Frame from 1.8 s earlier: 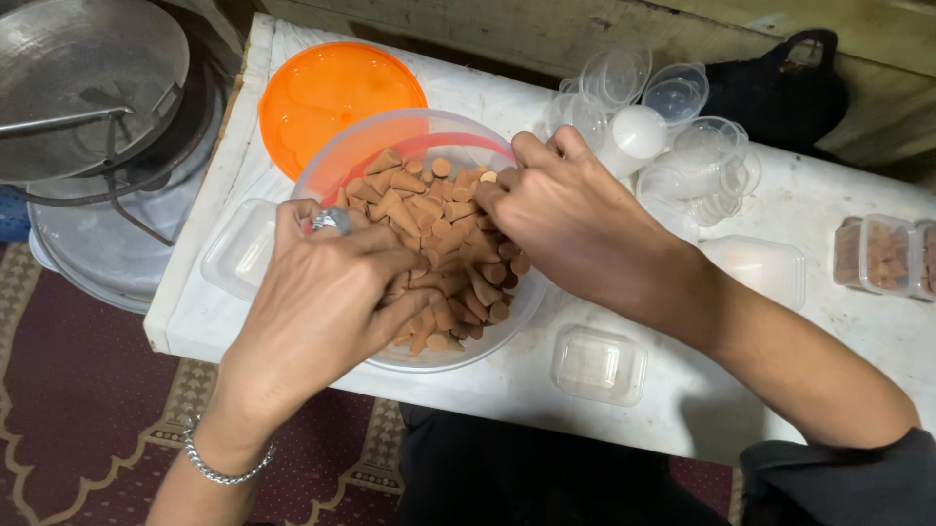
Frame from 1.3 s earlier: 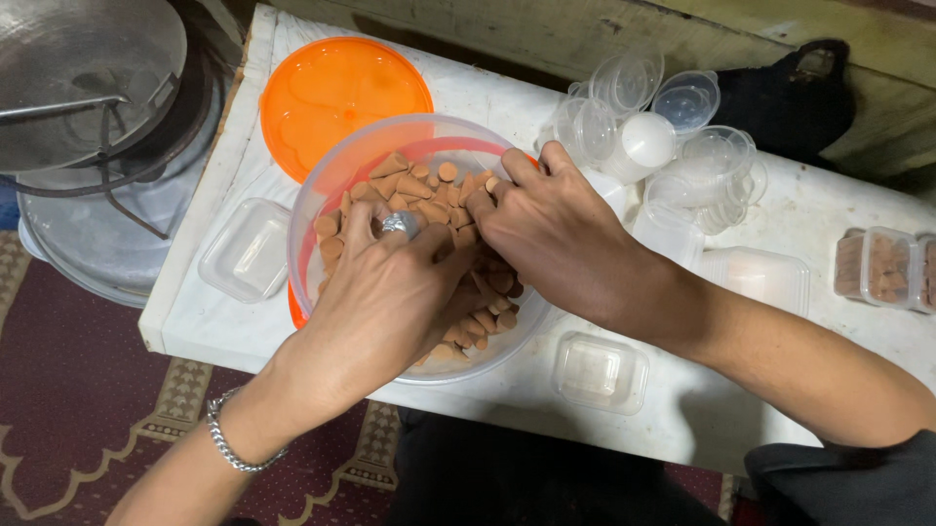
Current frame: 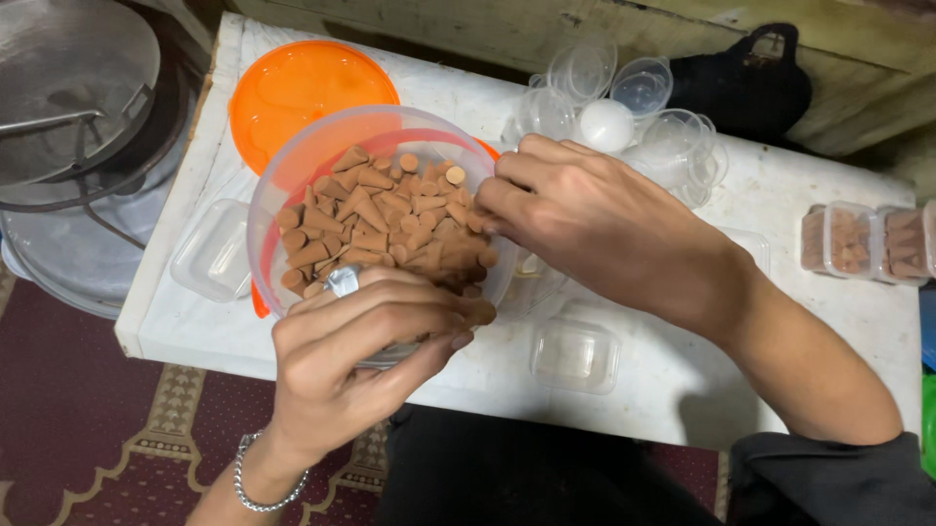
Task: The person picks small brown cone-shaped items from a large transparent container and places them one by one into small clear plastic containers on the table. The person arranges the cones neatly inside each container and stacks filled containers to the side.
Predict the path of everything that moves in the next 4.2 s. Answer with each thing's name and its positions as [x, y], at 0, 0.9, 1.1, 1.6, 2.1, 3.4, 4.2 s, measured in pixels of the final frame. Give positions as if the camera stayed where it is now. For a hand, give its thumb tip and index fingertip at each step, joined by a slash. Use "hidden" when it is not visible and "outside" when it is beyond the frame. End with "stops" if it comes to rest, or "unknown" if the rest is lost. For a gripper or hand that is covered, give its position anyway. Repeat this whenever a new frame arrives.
small brown cone: [480, 311] [574, 345] hidden hidden hidden [554, 330] [553, 331]
small brown cone: [481, 222] [590, 346] hidden hidden hidden [570, 329] [566, 328]
left hand: [462, 323]/[452, 328] [574, 352]/[573, 352] [568, 346]/[571, 345] [558, 346]/[563, 338] [559, 342]/[561, 334] [556, 334]/[563, 316] [559, 337]/[565, 314]
right hand: [503, 208]/[512, 221] [598, 351]/[590, 355] [587, 347]/[577, 350] [579, 342]/[571, 343] [576, 342]/[567, 340] [573, 329]/[585, 334] [566, 333]/[576, 334]

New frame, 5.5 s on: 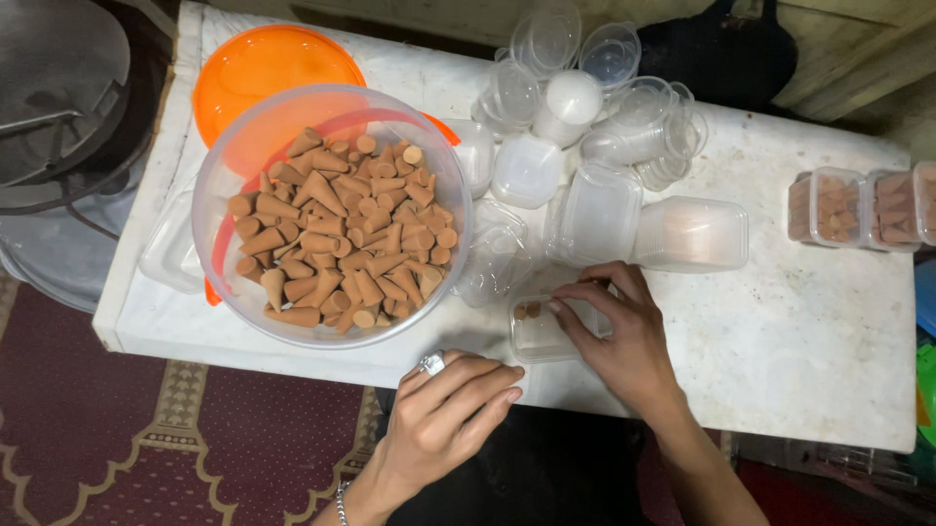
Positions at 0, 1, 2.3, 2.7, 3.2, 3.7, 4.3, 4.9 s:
small brown cone: hidden hidden [364, 233] [532, 358] [565, 318] hidden hidden [544, 307]
small brown cone: hidden hidden [478, 245] [580, 291] [571, 313] hidden hidden [558, 305]
left hand: [514, 383]/[513, 378] [294, 231]/[313, 195] [363, 246]/[363, 229] [541, 369]/[531, 355] [565, 323]/[569, 322] [555, 314]/[554, 312] [555, 316]/[552, 304] [518, 398]/[513, 390]
right hand: [556, 304]/[556, 294] [391, 220]/[411, 228] [477, 252]/[464, 235] [608, 302]/[598, 289] [595, 315]/[588, 313] [577, 314]/[570, 313] [575, 312]/[567, 311] [575, 315]/[571, 305]

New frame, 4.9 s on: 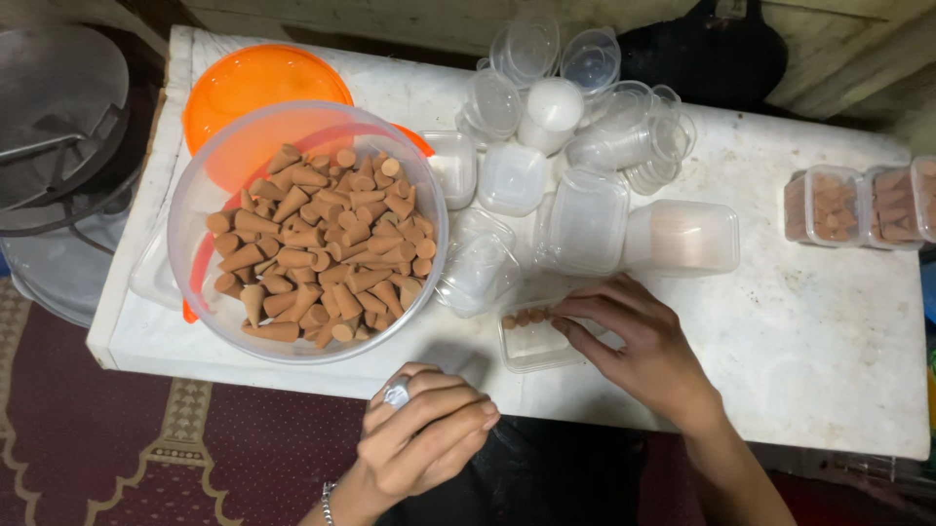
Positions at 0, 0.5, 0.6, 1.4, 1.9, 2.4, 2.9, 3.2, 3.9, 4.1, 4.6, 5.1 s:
small brown cone: hidden hidden hidden hidden [321, 255] [376, 339] [492, 378] [523, 353] hidden hidden hidden [511, 338]
small brown cone: hidden hidden hidden [387, 236] [447, 236] [510, 282] [558, 316] [545, 330] [535, 333] [532, 334] stops
left hand: [495, 410]/[490, 402] [328, 305]/[308, 281] [300, 270]/[289, 249] [340, 256]/[317, 266] [295, 277]/[325, 212] [393, 363]/[384, 336] [503, 388]/[496, 367] [523, 357]/[533, 351] [521, 342]/[521, 338] [514, 341]/[513, 337] [510, 346]/[513, 335] [509, 347]/[506, 337]
right hand: [559, 323]/[554, 312] [425, 277]/[422, 255] [399, 262]/[398, 244] [393, 246]/[387, 220] [449, 251]/[432, 244] [512, 285]/[509, 284] [575, 331]/[564, 320] [569, 335]/[558, 335] [538, 339]/[540, 349] [535, 340]/[541, 353] [536, 344]/[533, 341] [534, 343]/[531, 346]

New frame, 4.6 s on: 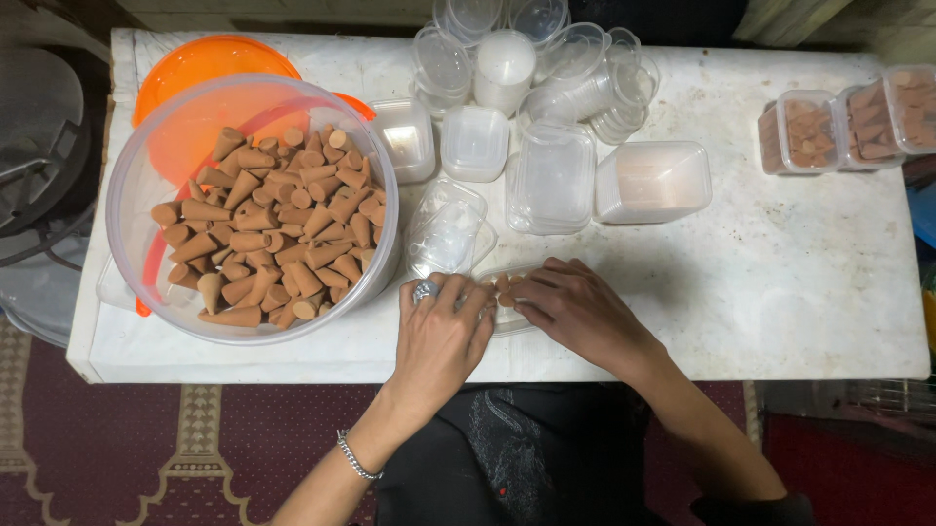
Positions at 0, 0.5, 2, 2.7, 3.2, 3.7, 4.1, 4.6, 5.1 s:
small brown cone: hidden hidden hidden hidden hidden hidden hidden [263, 194] [399, 266]
small brown cone: hidden hidden hidden hidden hidden [322, 198] [345, 198] [369, 216] [472, 251]
left hand: [487, 310]/[490, 299] [486, 311]/[483, 301] [376, 370]/[374, 370] [180, 278]/[164, 266] [140, 208]/[147, 185] [213, 177]/[220, 197] [236, 176]/[225, 196] [240, 202]/[207, 203] [356, 288]/[357, 277]
right hand: [514, 304]/[511, 302] [510, 303]/[508, 307] [499, 277]/[492, 264] [332, 215]/[338, 214] [336, 201]/[354, 218] [296, 215]/[297, 194] [323, 219]/[321, 198] [368, 234]/[362, 210] [498, 260]/[478, 240]

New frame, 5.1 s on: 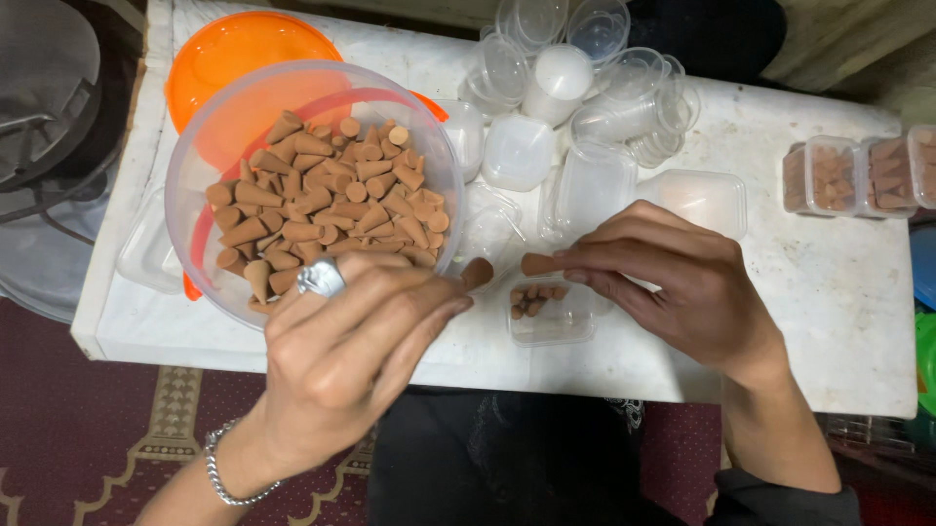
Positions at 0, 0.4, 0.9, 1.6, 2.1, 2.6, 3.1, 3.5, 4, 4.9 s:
small brown cone: [475, 273] [546, 347] hidden hidden [519, 325] stops
small brown cone: [541, 264] [565, 322] [543, 327] [537, 328] stops
left hand: [458, 297]/[456, 285] [522, 342]/[551, 340] [491, 344]/[524, 335] [504, 337]/[529, 327] [515, 341]/[524, 324] [453, 428]/[462, 392] [308, 345]/[303, 331] [231, 205]/[223, 180] [237, 203]/[253, 225] [239, 191]/[250, 182]
right hand: [573, 277]/[561, 256] [593, 332]/[571, 320] [555, 334]/[546, 330] [549, 324]/[543, 335] [573, 320]/[559, 311] [591, 322]/[581, 295] [462, 243]/[448, 224] [346, 165]/[338, 149] [356, 134]/[338, 151] [313, 138]/[318, 150]

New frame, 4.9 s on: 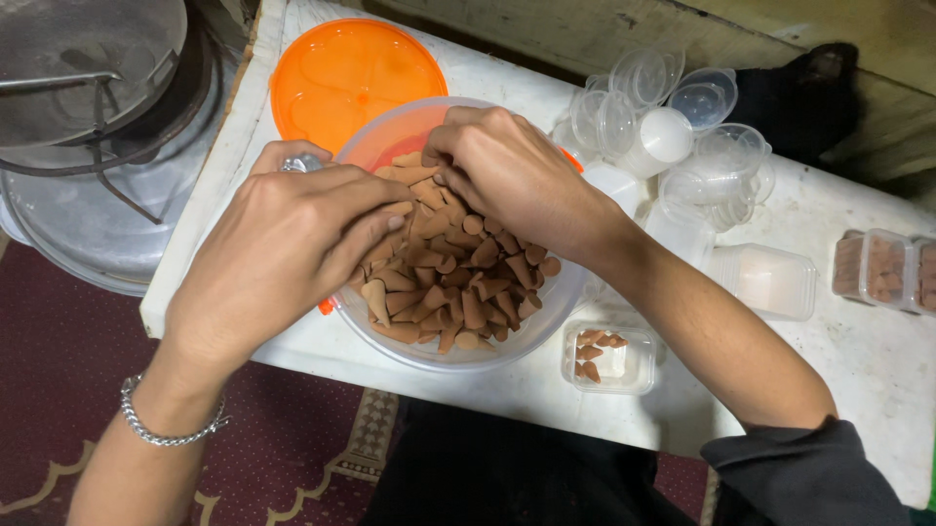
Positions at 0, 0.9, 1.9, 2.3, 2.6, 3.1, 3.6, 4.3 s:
small brown cone: hidden hidden hidden hidden hidden [630, 298] [665, 380] [621, 351]
small brown cone: hidden [507, 179] [564, 210] [573, 228] [568, 239] [639, 281] [698, 359] [643, 360]
left hand: [401, 216]/[402, 206] [432, 187]/[418, 200] [419, 166]/[420, 185] [440, 168]/[412, 190] [439, 161]/[421, 184] [602, 316]/[598, 318] [655, 392]/[671, 383] [623, 359]/[614, 362]
right hand: [447, 164]/[448, 177] [529, 176]/[521, 165] [587, 213]/[578, 203] [594, 236]/[588, 219] [590, 247]/[584, 230] [667, 295]/[677, 282] [721, 386]/[725, 365] [653, 368]/[648, 370]

